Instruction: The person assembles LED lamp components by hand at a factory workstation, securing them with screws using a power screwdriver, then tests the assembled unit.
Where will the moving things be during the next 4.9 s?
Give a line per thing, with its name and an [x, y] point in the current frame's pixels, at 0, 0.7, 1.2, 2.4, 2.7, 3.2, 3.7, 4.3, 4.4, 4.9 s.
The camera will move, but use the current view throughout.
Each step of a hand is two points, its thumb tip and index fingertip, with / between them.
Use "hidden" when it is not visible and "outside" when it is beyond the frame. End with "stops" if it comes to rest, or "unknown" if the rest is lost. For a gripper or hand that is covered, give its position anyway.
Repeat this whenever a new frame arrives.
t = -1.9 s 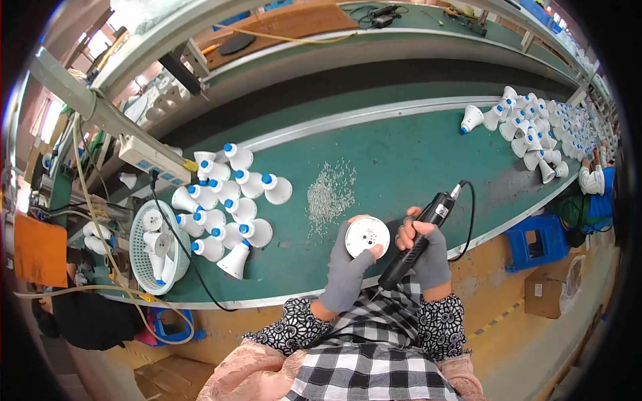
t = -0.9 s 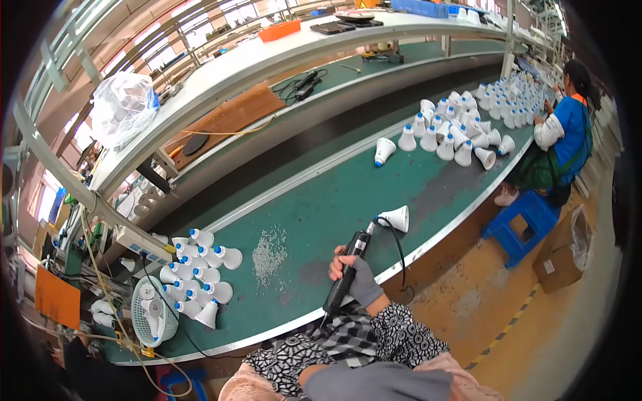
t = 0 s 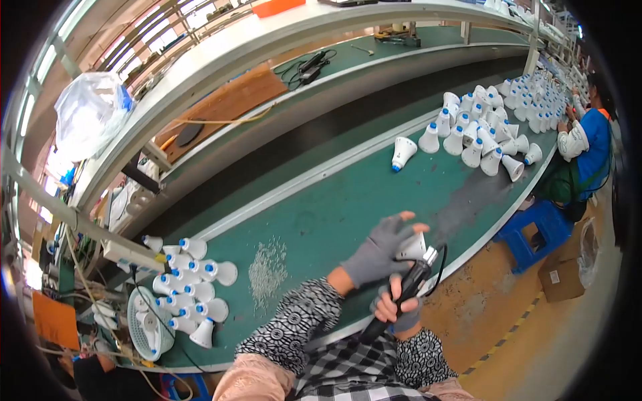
black electric screwdriver: [399, 296] [382, 293] [347, 283] [358, 290] [357, 290] [358, 289] [356, 293] [366, 275] [363, 277] [352, 294]
white LED lamp with blue cap: [411, 249] [369, 178] [369, 178] [369, 178] [342, 218] [309, 230] [358, 174] [337, 193] stops
left hand: [410, 264]/[425, 227] [302, 288]/[293, 273] [280, 342]/[270, 336] [187, 294]/[161, 265] [315, 244]/[311, 217] [299, 234]/[291, 217] [359, 183]/[344, 172] outside/[270, 392] outside/[253, 388] [223, 276]/[222, 262]
right hand: [408, 309]/[398, 296] [387, 297]/[380, 285] [349, 280]/[343, 271] [360, 278]/[355, 269] [359, 278]/[354, 269] [360, 280]/[356, 270] [362, 278]/[355, 268] [363, 277]/[357, 267] [361, 276]/[353, 265] [356, 278]/[352, 268]

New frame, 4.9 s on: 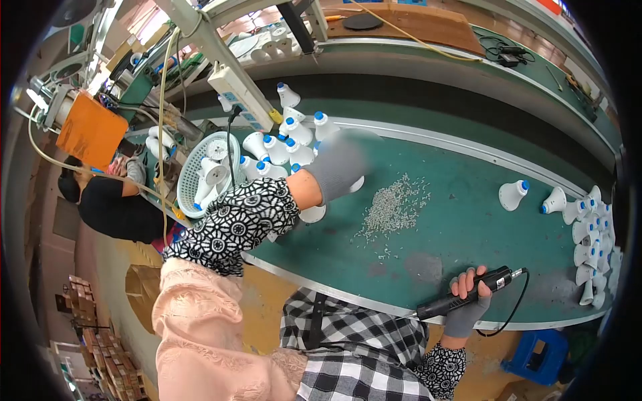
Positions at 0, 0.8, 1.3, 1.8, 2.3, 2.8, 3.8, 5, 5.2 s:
black electric screwdriver: [465, 294] [446, 296] [436, 299] [436, 298] [436, 298] [439, 298] [441, 298] stops
white LED lamp with blue cap: [355, 180] [422, 279] [413, 284] [414, 285] [415, 284] [416, 284] [408, 295] [522, 206] [530, 197]
left hand: [350, 181]/[360, 167] [406, 262]/[429, 289] [410, 307]/[418, 261] [409, 304]/[419, 260] [410, 305]/[419, 275] [409, 306]/[424, 271] [408, 315]/[422, 263] [479, 203]/[483, 175] [510, 214]/[523, 191]
right hand: [482, 283]/[482, 271] [453, 292]/[436, 261] [444, 282]/[429, 260] [444, 284]/[433, 262] [447, 284]/[433, 266] [448, 286]/[434, 263] [443, 287]/[437, 264] [457, 291]/[446, 273] [456, 290]/[446, 271]

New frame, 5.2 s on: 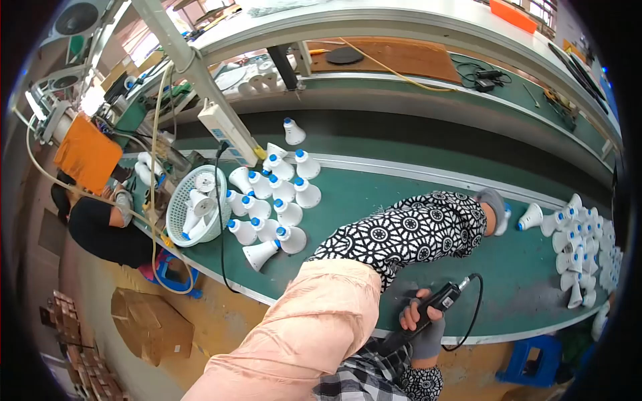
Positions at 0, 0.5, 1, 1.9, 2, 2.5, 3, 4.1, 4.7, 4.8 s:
white LED lamp with blue cap: [294, 131] [330, 132] [364, 134] [401, 312] [398, 312] [397, 308] [397, 306] [395, 308] [381, 312] [380, 312]
left hand: [484, 235]/[497, 212] [303, 127]/[302, 125] [358, 150]/[360, 129] [388, 333]/[395, 303] [387, 333]/[392, 306] [385, 330]/[391, 301] [385, 328]/[385, 307] [389, 331]/[389, 300] [385, 327]/[394, 296] [385, 326]/[392, 296]
right hand: [432, 310]/[421, 293] [432, 310]/[421, 294] [429, 308]/[419, 291] [427, 311]/[420, 292] [422, 313]/[418, 294] [420, 311]/[416, 293] [419, 306]/[417, 289] [419, 304]/[414, 291] [406, 305]/[408, 290] [406, 304]/[406, 289]

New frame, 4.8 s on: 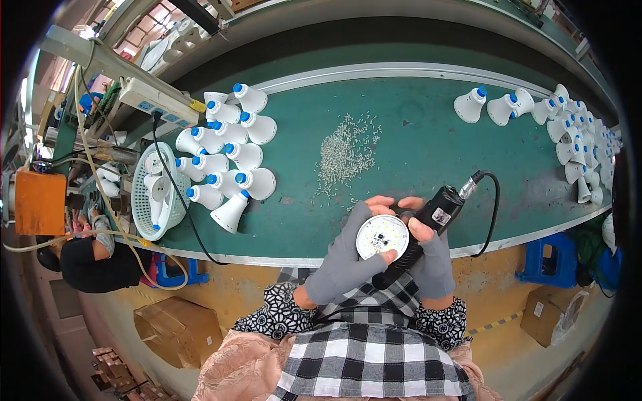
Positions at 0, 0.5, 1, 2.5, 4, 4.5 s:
black electric screwdriver: [419, 237] [474, 218] [450, 166] [481, 209] [473, 283] [470, 280]
white LED lamp with blue cap: [382, 239] [330, 228] [351, 237] [374, 245] [381, 243] [382, 244]
left hand: [394, 254]/[391, 215] [348, 236]/[346, 210] [368, 243]/[366, 222] [379, 253]/[390, 215] [393, 248]/[385, 226] [392, 249]/[385, 227]
right hand: [411, 221]/[406, 203] [516, 203]/[507, 189] [473, 144]/[466, 145] [532, 186]/[519, 180] [502, 310]/[513, 279] [497, 303]/[509, 275]

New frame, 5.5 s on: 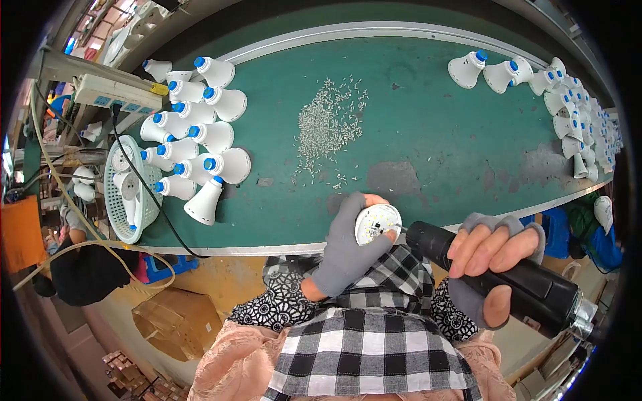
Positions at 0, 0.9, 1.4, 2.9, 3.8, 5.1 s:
black electric screwdriver: [492, 277] [421, 225] [463, 178] [484, 203] [485, 205] [491, 272]
white LED lamp with blue cap: [378, 226] [355, 199] [313, 211] [368, 243] [371, 243] [372, 228]
left hand: [392, 234]/[381, 207] [372, 207]/[367, 171] [329, 215]/[329, 191] [372, 248]/[386, 212] [376, 247]/[389, 212] [388, 234]/[378, 211]
right hand: [499, 301]/[507, 254] [406, 228]/[410, 193] [491, 155]/[492, 147] [530, 181]/[523, 171] [530, 183]/[525, 173] [519, 284]/[531, 255]

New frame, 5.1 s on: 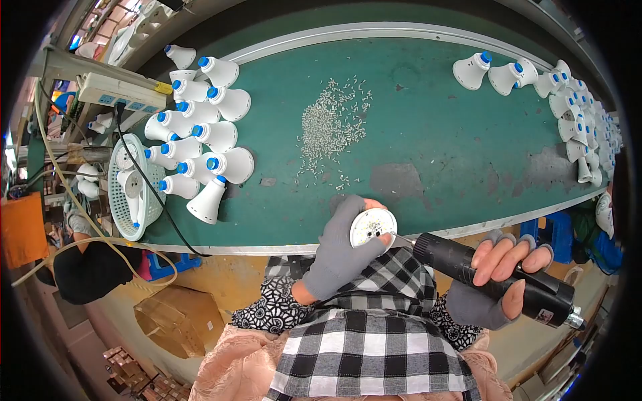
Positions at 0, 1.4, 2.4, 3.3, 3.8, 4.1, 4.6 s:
black electric screwdriver: [492, 278] [483, 293] [488, 216] [444, 168] [473, 185] [478, 196] [484, 201]
white LED lamp with blue cap: [373, 230] [374, 232] [328, 193] [318, 219] [356, 229] [365, 236] [364, 241]
left hand: [389, 236]/[380, 213] [387, 239]/[381, 215] [322, 202]/[341, 174] [336, 225]/[331, 202] [362, 238]/[368, 207] [366, 240]/[379, 205] [374, 251]/[383, 209]
right hand: [519, 291]/[533, 261] [468, 327]/[500, 283] [514, 202]/[515, 184] [457, 140]/[459, 136] [511, 157]/[505, 158] [518, 167]/[512, 168] [529, 176]/[522, 173]

